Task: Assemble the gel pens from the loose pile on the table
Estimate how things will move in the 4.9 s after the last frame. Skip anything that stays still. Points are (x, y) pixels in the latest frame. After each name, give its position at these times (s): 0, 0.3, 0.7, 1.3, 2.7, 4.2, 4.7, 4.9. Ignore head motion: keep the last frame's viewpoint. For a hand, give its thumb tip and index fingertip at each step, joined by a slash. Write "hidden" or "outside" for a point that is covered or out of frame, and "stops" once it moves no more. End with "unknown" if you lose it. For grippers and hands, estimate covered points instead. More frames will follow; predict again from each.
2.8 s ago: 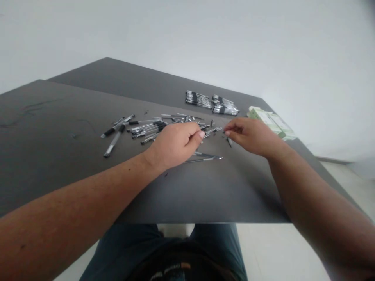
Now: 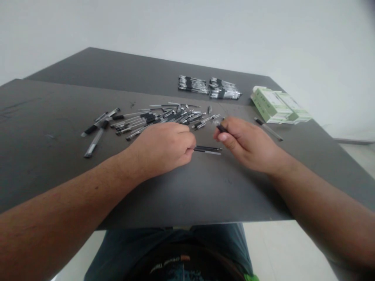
clear pen barrel with black grip: (224, 130) (222, 141) (230, 128) (234, 123) (229, 122) (224, 127) (239, 113) (232, 121)
thin black ink refill: (204, 148) (202, 147) (200, 130) (202, 126) (193, 111) (199, 122) (192, 128) (194, 130)
left hand: (186, 147)/(185, 152) (187, 143)/(186, 148) (177, 126)/(187, 107) (182, 117)/(182, 121) (169, 104)/(171, 110) (183, 120)/(183, 123) (180, 125)/(181, 127) (182, 129)/(182, 132)
right hand: (217, 135)/(218, 142) (209, 146)/(215, 150) (216, 133)/(221, 140) (218, 128)/(223, 137) (228, 122)/(226, 127) (224, 127)/(222, 132) (240, 114)/(238, 123) (232, 122)/(232, 129)

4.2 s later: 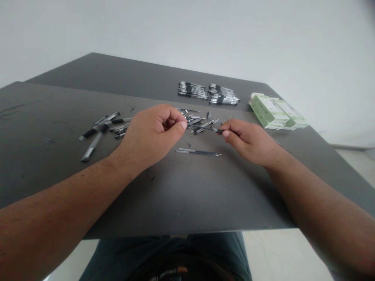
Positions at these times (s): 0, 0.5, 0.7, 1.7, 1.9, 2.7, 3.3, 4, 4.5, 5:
clear pen barrel with black grip: (223, 133) (238, 119) (230, 127) (226, 143) (226, 143) (228, 142) (215, 161) (211, 163) (212, 160) (216, 159)
thin black ink refill: (198, 127) (191, 133) (193, 135) (197, 145) stops
thin black ink refill: (199, 154) (199, 154) (199, 154) (199, 153) (199, 156) (199, 159) (196, 159) (196, 161) (196, 160) (211, 140)
left hand: (182, 125)/(183, 128) (180, 130)/(180, 132) (181, 134)/(181, 137) (177, 151)/(176, 154) (179, 150)/(176, 155) (179, 153)/(175, 157) (178, 153)/(176, 158) (182, 156)/(181, 161) (185, 156)/(183, 160) (197, 149)/(194, 153)
right hand: (223, 133)/(221, 137) (238, 120)/(237, 129) (231, 127)/(231, 134) (222, 148)/(223, 149) (221, 147)/(223, 149) (222, 148)/(223, 149) (216, 163)/(217, 164) (215, 164)/(217, 166) (215, 161)/(215, 161) unknown

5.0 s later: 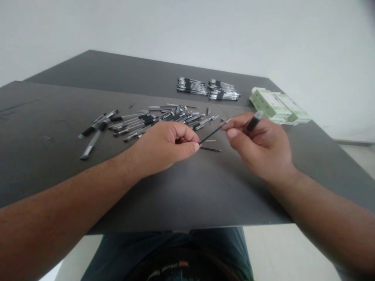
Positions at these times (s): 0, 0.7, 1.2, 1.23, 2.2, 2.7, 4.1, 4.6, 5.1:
clear pen barrel with black grip: (215, 155) (223, 152) (230, 120) (231, 120) (225, 128) (225, 128) (216, 143) stops
thin black ink refill: (210, 136) (215, 162) (197, 127) (195, 123) (187, 110) (187, 110) (197, 140) hidden hidden
left hand: (196, 145)/(193, 149) (203, 149)/(207, 146) (186, 109)/(181, 114) (183, 106)/(178, 110) (169, 94)/(166, 98) (168, 94)/(166, 99) (196, 144)/(203, 138) (192, 142)/(192, 144) (187, 143)/(190, 144)

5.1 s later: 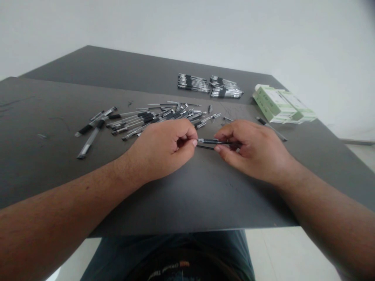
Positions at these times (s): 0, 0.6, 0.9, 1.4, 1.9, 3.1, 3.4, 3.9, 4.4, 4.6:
right hand: (221, 146)/(218, 144) (218, 145)/(218, 145) (218, 145)/(219, 145) (218, 145)/(218, 148) (218, 146)/(218, 149) (217, 146)/(219, 144) (217, 146)/(216, 148) (215, 147)/(217, 149) stops

